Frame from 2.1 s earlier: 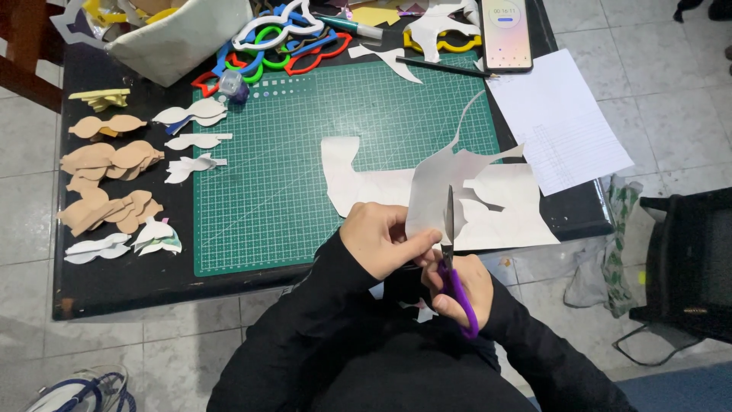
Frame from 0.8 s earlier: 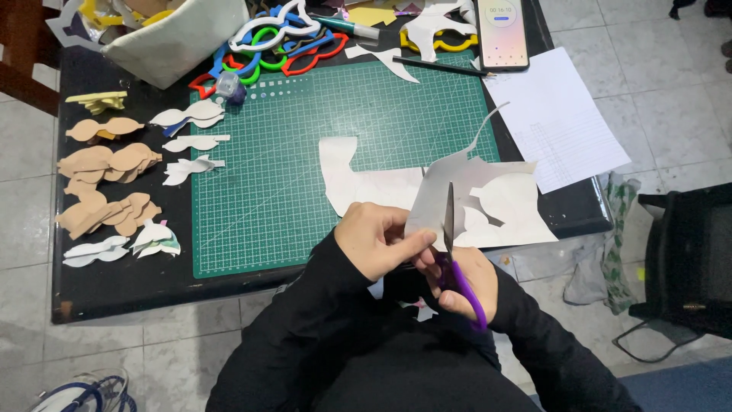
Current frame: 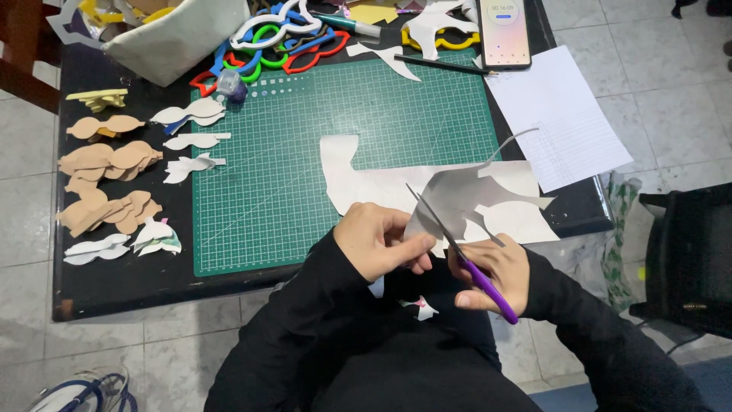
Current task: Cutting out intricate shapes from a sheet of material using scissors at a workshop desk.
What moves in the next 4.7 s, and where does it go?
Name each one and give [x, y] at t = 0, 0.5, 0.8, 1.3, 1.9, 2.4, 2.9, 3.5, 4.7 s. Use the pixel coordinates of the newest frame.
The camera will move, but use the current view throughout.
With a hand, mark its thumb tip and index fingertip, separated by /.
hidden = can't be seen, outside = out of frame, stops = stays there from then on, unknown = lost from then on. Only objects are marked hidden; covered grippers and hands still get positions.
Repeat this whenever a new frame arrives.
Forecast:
small white cut-out piece: [437, 211] [437, 211] [437, 205] [430, 210] [427, 214] [425, 219] [424, 226] [424, 227] [436, 233]
left hand: [433, 241]/[428, 260] [434, 242]/[429, 256] [428, 220]/[423, 231] [438, 230]/[423, 259] [436, 233]/[420, 264] [430, 242]/[416, 263] [432, 237]/[417, 256] [433, 240]/[415, 254] [448, 235]/[419, 258]
right hand: [451, 304]/[472, 282] [453, 303]/[477, 282] [450, 303]/[461, 284] [438, 301]/[417, 293] [436, 297]/[433, 302] [438, 304]/[446, 292] [446, 321]/[450, 307] [446, 314]/[454, 299] [434, 300]/[438, 303]

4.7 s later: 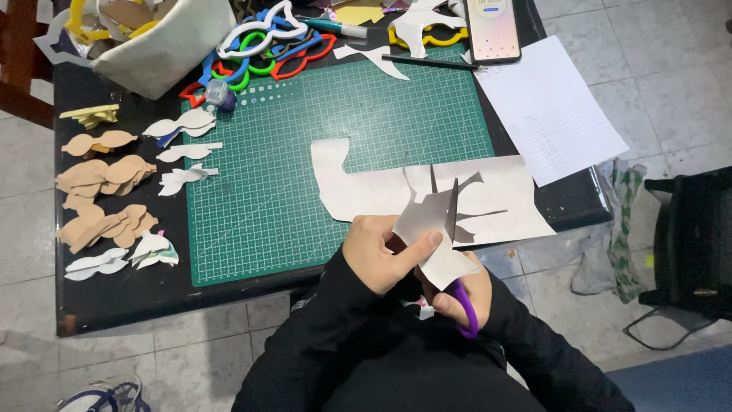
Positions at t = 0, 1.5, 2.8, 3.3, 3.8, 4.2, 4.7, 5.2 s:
purple-handled scissors: [453, 259] [450, 240] [442, 248] [445, 247] [447, 253] [445, 254] [449, 251] [453, 255]
small white cut-out piece: [428, 231] [415, 200] [409, 204] [413, 210] [408, 212] [407, 210] [410, 216] [410, 218]
left hand: [439, 233]/[412, 256] [408, 209]/[402, 212] [423, 212]/[419, 227] [412, 223]/[401, 243] [420, 223]/[415, 242] [416, 219]/[416, 238] [419, 222]/[413, 249] [420, 224]/[414, 251]
right hand: [429, 298]/[434, 301] [431, 286]/[444, 270] [425, 298]/[433, 287] [428, 303]/[434, 282] [431, 304]/[445, 292] [430, 304]/[442, 292] [440, 306]/[450, 296] [435, 311]/[446, 293]

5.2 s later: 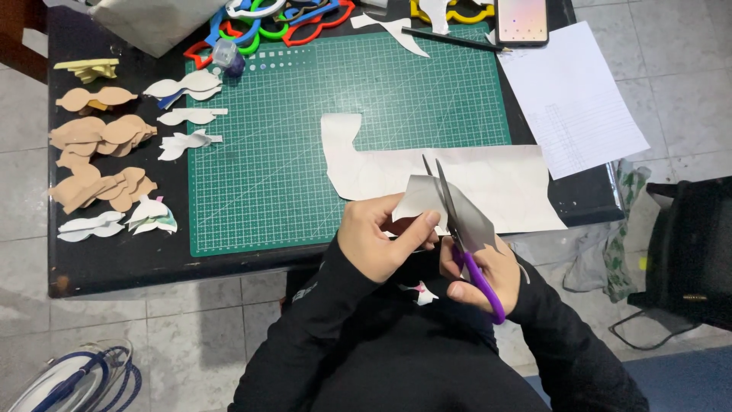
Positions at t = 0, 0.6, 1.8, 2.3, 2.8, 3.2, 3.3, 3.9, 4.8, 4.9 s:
purple-handled scissors: [461, 244] [461, 242] [460, 245] [458, 244] [459, 244] [459, 243] [459, 243] [447, 246] [448, 246] [443, 259]
small white cut-out piece: [426, 201] [428, 207] [426, 219] [425, 220] [426, 219] [427, 219] [428, 219] [437, 225] [426, 212] [413, 204]
left hand: [436, 209]/[427, 236] [436, 216]/[423, 240] [429, 216]/[429, 233] [428, 218]/[430, 234] [431, 218]/[429, 240] [435, 216]/[433, 228] [429, 209]/[430, 216] [440, 216]/[440, 221] [425, 209]/[419, 201] [416, 199]/[407, 195]
right hand: [440, 300]/[451, 282] [445, 294]/[446, 268] [445, 299]/[460, 275] [448, 300]/[461, 276] [444, 300]/[466, 277] [445, 300]/[466, 278] [443, 297]/[461, 280] [423, 278]/[423, 259] [435, 291]/[422, 275] [444, 307]/[429, 295]

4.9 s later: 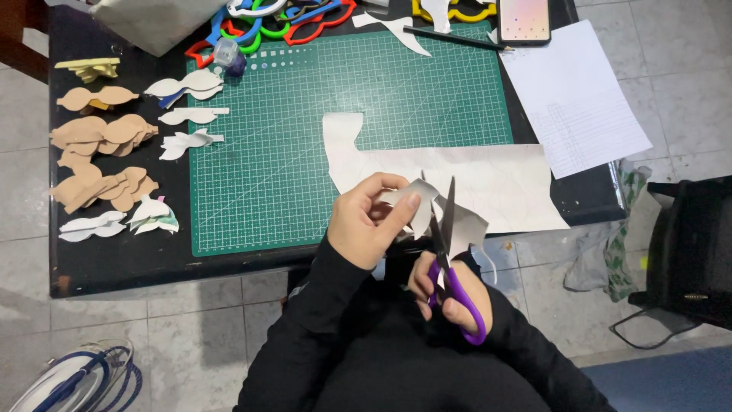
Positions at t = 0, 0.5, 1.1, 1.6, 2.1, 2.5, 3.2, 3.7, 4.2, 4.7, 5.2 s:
purple-handled scissors: [444, 259] [445, 274] [444, 258] [445, 267] [449, 259] stops
small white cut-out piece: [414, 204] [405, 212] [415, 227] [417, 236] [425, 213] [426, 207] [430, 209] [432, 209] [432, 210] [432, 211] [427, 214]
jagged offcut with pink and green back: [464, 228] [440, 219] stops
left hand: [417, 198]/[408, 194] [414, 203]/[408, 208] [421, 217]/[416, 220] [424, 226]/[418, 231] [426, 220]/[426, 217] [423, 208]/[423, 204] [426, 216]/[423, 210] [424, 217]/[423, 212] [426, 216]/[425, 215] [429, 216]/[427, 214] [428, 208]/[426, 207]
right hand: [445, 306]/[430, 294] [439, 326]/[443, 310] [432, 301]/[440, 290] [426, 305]/[444, 305] [425, 290]/[441, 294] [428, 301]/[443, 285] [429, 306]/[436, 277] [431, 305]/[440, 278] [430, 300]/[444, 279] stops

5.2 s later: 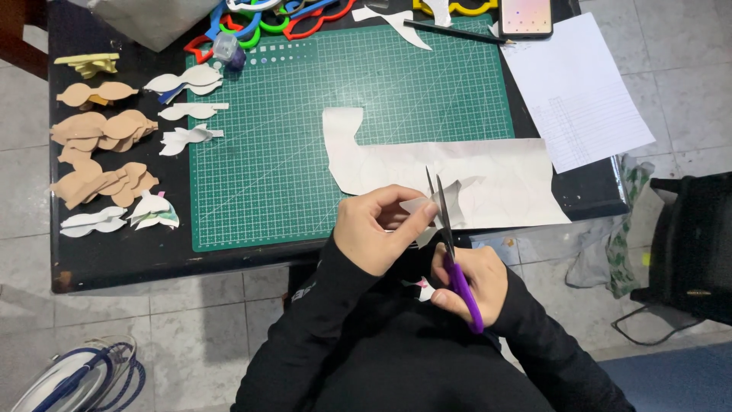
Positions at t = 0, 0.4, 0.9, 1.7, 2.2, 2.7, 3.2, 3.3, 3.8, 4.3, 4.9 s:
small white cut-out piece: [428, 212] [436, 210] [437, 207] [438, 209] [438, 212] [437, 214] [439, 221] [439, 222] [438, 226] [434, 228] [432, 227]
left hand: [429, 206]/[426, 204] [434, 212]/[433, 211] [437, 214]/[433, 215] [435, 206]/[430, 204] [439, 214]/[435, 212] [433, 214]/[430, 213] [441, 218]/[440, 216] [444, 218]/[443, 217] [437, 215]/[436, 214] [434, 221]/[434, 220] [431, 215]/[428, 216]
right hand: [427, 296]/[446, 282] [428, 288]/[430, 274] [425, 286]/[420, 275] [421, 291]/[433, 284] [427, 290]/[434, 276] [429, 293]/[444, 282] [429, 294]/[438, 273] [432, 294]/[440, 272] [436, 298]/[449, 284] [441, 300]/[464, 286] [437, 291]/[462, 284]

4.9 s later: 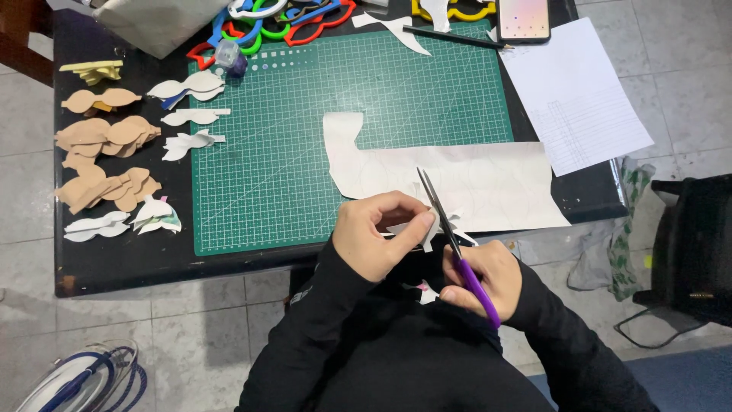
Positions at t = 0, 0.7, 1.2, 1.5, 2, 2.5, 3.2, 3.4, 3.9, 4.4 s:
purple-handled scissors: [456, 250] [513, 194] [463, 257] [499, 243] [514, 239] [522, 240] [526, 243] [530, 243] [583, 247] [602, 224]
small white cut-out piece: [430, 228] [309, 252] [179, 241] [147, 236] [160, 234] [147, 223] [157, 229] stops
jagged offcut with pink and green back: [443, 221] [435, 228] [446, 274] [451, 293] stops
left hand: [430, 217]/[427, 218] [305, 248]/[306, 246] [176, 241]/[172, 239] [125, 231]/[126, 236] [176, 243]/[154, 229] [138, 223]/[135, 230] [202, 245]/[159, 214] [198, 240]/[155, 203] [379, 289]/[380, 286] [472, 277]/[482, 265]
right hand: [436, 292]/[461, 286] [490, 212]/[494, 226] [456, 303]/[467, 285] [479, 286]/[490, 282] [489, 276]/[499, 275] [494, 275]/[505, 277] [498, 277]/[510, 280] [502, 274]/[514, 281] [535, 261]/[548, 268] [547, 231]/[566, 243]

